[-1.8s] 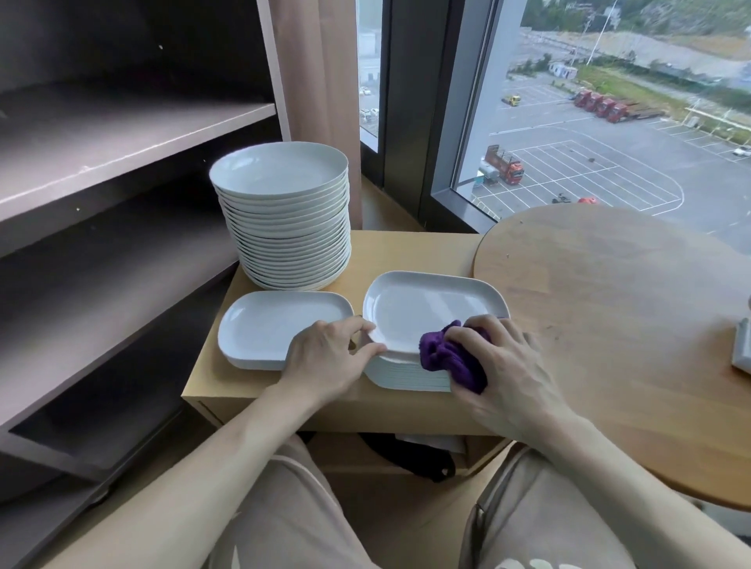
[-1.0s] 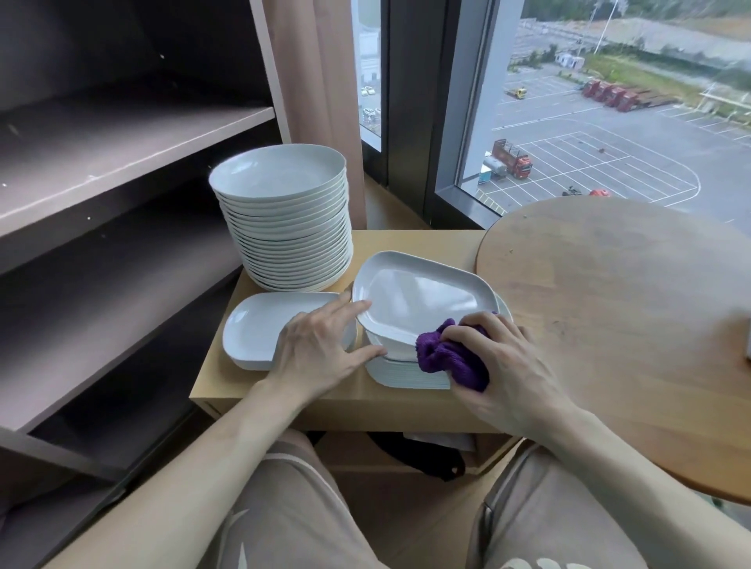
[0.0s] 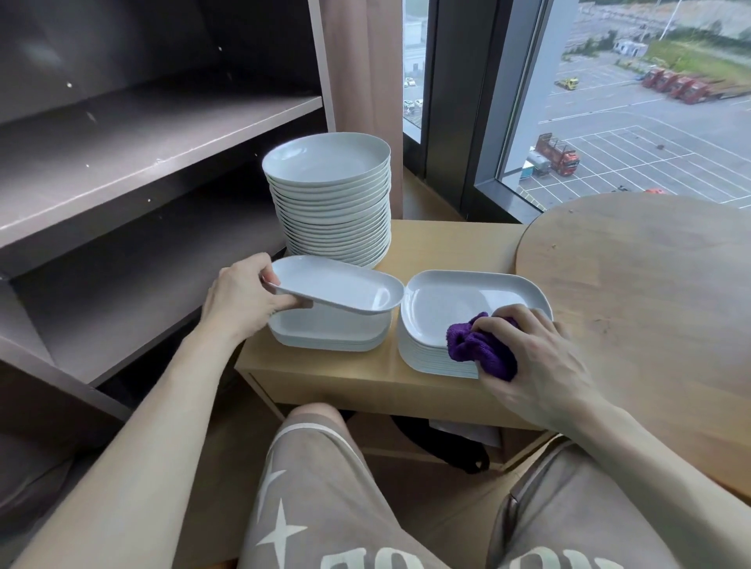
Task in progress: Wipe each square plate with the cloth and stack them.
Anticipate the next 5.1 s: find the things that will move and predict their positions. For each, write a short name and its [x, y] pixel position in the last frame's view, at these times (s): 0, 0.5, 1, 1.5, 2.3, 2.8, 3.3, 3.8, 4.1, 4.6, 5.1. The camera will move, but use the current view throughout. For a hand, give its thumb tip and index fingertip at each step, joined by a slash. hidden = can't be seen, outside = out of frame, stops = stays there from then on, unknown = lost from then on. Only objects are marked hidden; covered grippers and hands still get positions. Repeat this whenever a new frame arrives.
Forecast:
purple cloth: [481, 345] [480, 345] [479, 346] [527, 317] [503, 272] [435, 285] [445, 311] [522, 296] [510, 280] [463, 277] [449, 307]
white rounded rectangular plate: [334, 284] [332, 305] [326, 304] stops
left hand: [315, 300]/[271, 289] [309, 333]/[274, 310] [392, 311]/[372, 277] [427, 339]/[403, 289] [431, 336]/[401, 283] [435, 340]/[391, 262] [431, 336]/[411, 278] [430, 337]/[410, 278] [431, 335]/[402, 279] stops
right hand: [482, 367]/[474, 332] [480, 369]/[474, 333] [480, 366]/[473, 334] [521, 325]/[522, 311] [476, 280]/[494, 269] [416, 295]/[415, 290] [433, 325]/[430, 325] [507, 301]/[503, 295] [493, 284]/[493, 277] [409, 299]/[415, 280] [413, 315]/[430, 325]

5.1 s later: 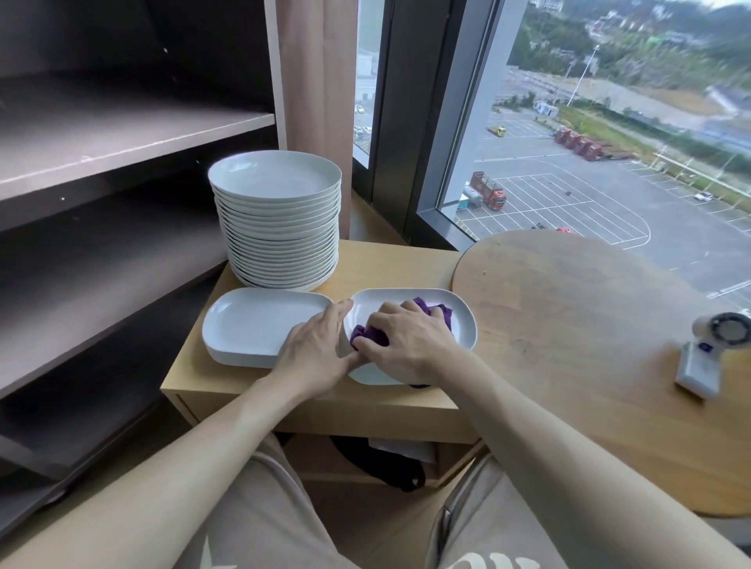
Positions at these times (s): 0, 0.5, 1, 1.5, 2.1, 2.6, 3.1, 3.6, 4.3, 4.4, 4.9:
purple cloth: [393, 326] [468, 313] [436, 300] [424, 304] [384, 317] [419, 335] [432, 365] [433, 364] [426, 367] stops
white rounded rectangular plate: [410, 324] [410, 324] [410, 324] [410, 324] [410, 324] [410, 324] [410, 324] [408, 323] [348, 309] [344, 309] [293, 309]
left hand: [377, 348]/[349, 298] [379, 351]/[358, 306] [377, 351]/[358, 307] [375, 354]/[339, 291] [375, 351]/[344, 294] [373, 352]/[345, 294] [373, 363]/[373, 338] [348, 364]/[352, 366] [313, 335]/[298, 325] [316, 338]/[298, 326] [260, 342]/[272, 326]
right hand: [359, 334]/[374, 344] [430, 309]/[447, 313] [402, 297]/[416, 300] [383, 302]/[394, 304] [359, 332]/[355, 332] [403, 362]/[408, 322] [434, 396]/[424, 351] [434, 392]/[422, 346] [426, 394]/[412, 348] stops

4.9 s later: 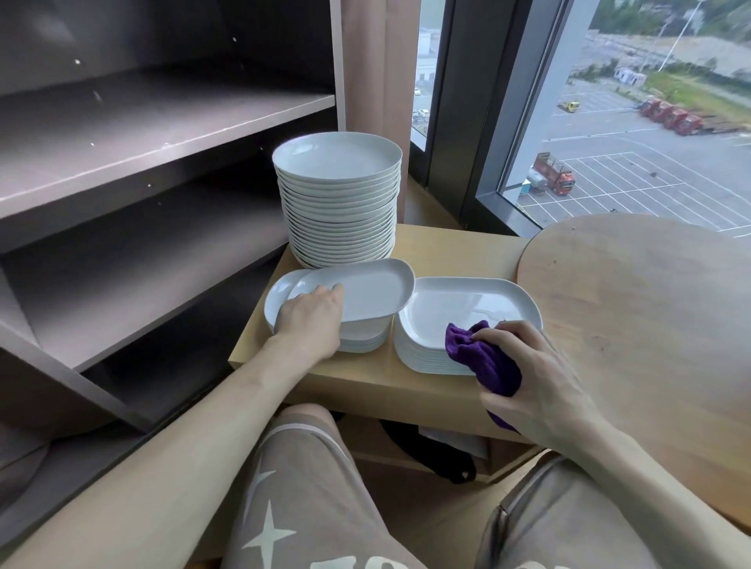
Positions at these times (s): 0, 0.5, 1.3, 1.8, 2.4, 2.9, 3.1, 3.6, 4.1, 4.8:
purple cloth: [486, 360] [485, 361] [482, 360] [497, 347] [504, 313] [480, 299] [482, 304] [478, 302] [439, 309] [516, 340]
white rounded rectangular plate: [350, 292] [328, 303] stops
left hand: [318, 323]/[329, 308] [309, 332]/[319, 321] [415, 327]/[403, 285] [416, 330]/[406, 287] [416, 329]/[401, 284] [418, 335]/[400, 288] [418, 336]/[405, 289] [431, 358]/[406, 289] stops
right hand: [484, 389]/[470, 340] [483, 392]/[470, 343] [485, 393]/[469, 344] [494, 376]/[484, 324] [499, 318]/[498, 289] [466, 314]/[480, 300] [468, 320]/[487, 303] [457, 314]/[462, 296] [423, 332]/[408, 313] [500, 351]/[494, 341]

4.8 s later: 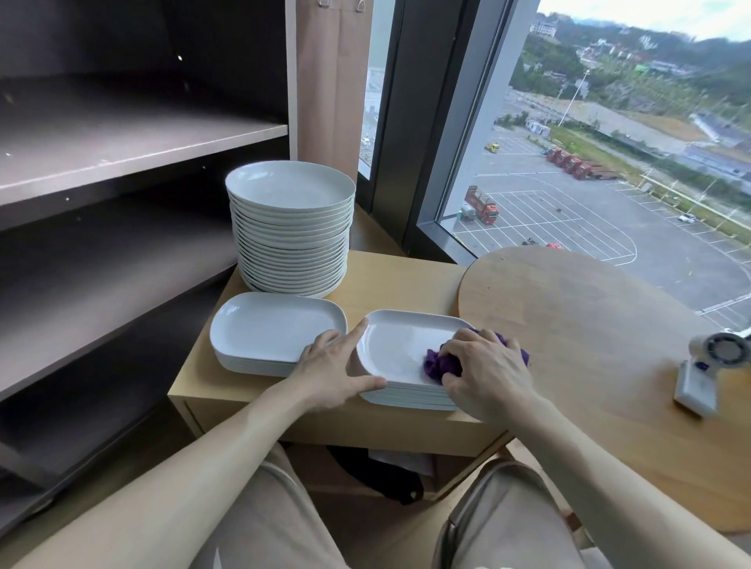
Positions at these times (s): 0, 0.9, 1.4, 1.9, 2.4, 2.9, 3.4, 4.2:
purple cloth: [460, 360] [415, 322] [397, 337] [447, 363] [422, 334] [396, 323] [433, 332] [400, 366]
right hand: [447, 371]/[441, 362] [395, 330]/[402, 323] [369, 349]/[384, 343] [431, 366]/[435, 345] [407, 341]/[405, 313] [366, 329]/[366, 304] [415, 326]/[415, 309] [386, 359]/[378, 345]

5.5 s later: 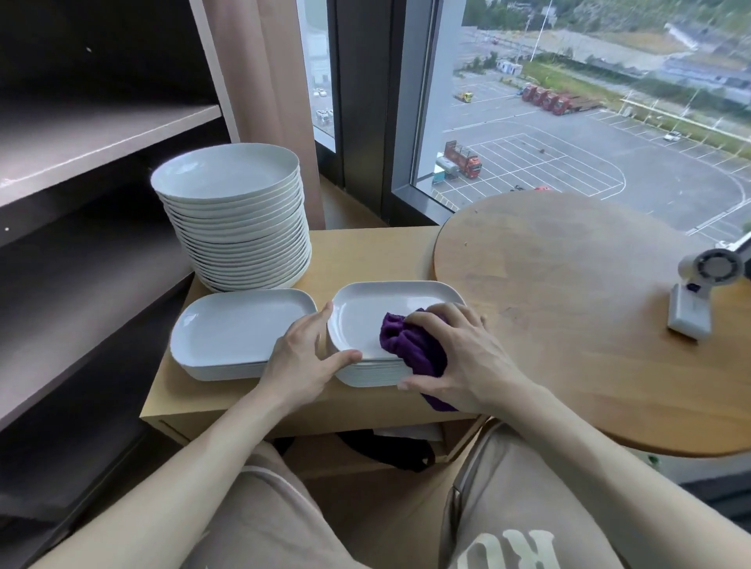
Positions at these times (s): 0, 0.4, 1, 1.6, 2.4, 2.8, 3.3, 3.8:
purple cloth: [415, 348] [412, 343] [412, 342] [413, 346] [411, 349] [410, 345] [413, 339] [395, 294]
white rounded rectangular plate: [398, 320] [395, 318] [387, 305] [327, 306] [254, 324] [244, 324] stops
left hand: [359, 350]/[327, 300] [357, 349]/[332, 298] [333, 331]/[324, 285] [257, 324]/[260, 277] [207, 333]/[185, 313] [345, 360]/[326, 305] [353, 356]/[341, 316] [353, 359]/[329, 301]
right hand: [399, 383]/[405, 321] [405, 359]/[405, 317] [402, 361]/[399, 323] [404, 366]/[398, 325] [402, 367]/[397, 331] [404, 363]/[398, 330] [407, 345]/[399, 317] [377, 305]/[381, 284]

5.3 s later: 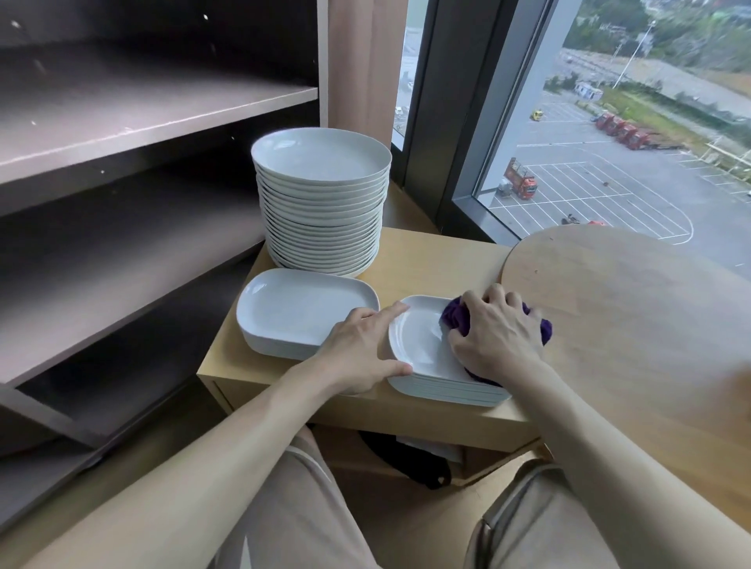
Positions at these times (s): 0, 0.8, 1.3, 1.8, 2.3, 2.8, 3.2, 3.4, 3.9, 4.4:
purple cloth: [481, 325] [440, 359] [513, 342] [442, 313] [426, 355] [483, 342] [422, 324] [420, 331] [455, 364] [483, 367]
left hand: [410, 366]/[406, 300] [408, 362]/[407, 304] [412, 365]/[404, 303] [412, 366]/[397, 291] [396, 361]/[402, 301] [412, 365]/[405, 305] [412, 367]/[399, 298] [408, 364]/[398, 298] [409, 367]/[401, 315] [404, 351]/[395, 298]
right hand: [453, 325]/[469, 314] [414, 354]/[428, 357] [479, 331]/[495, 332] [408, 310]/[427, 311] [395, 356]/[417, 343] [467, 326]/[464, 314] [395, 324]/[412, 309] [389, 361]/[415, 309] [454, 406]/[449, 340] [479, 405]/[478, 338]

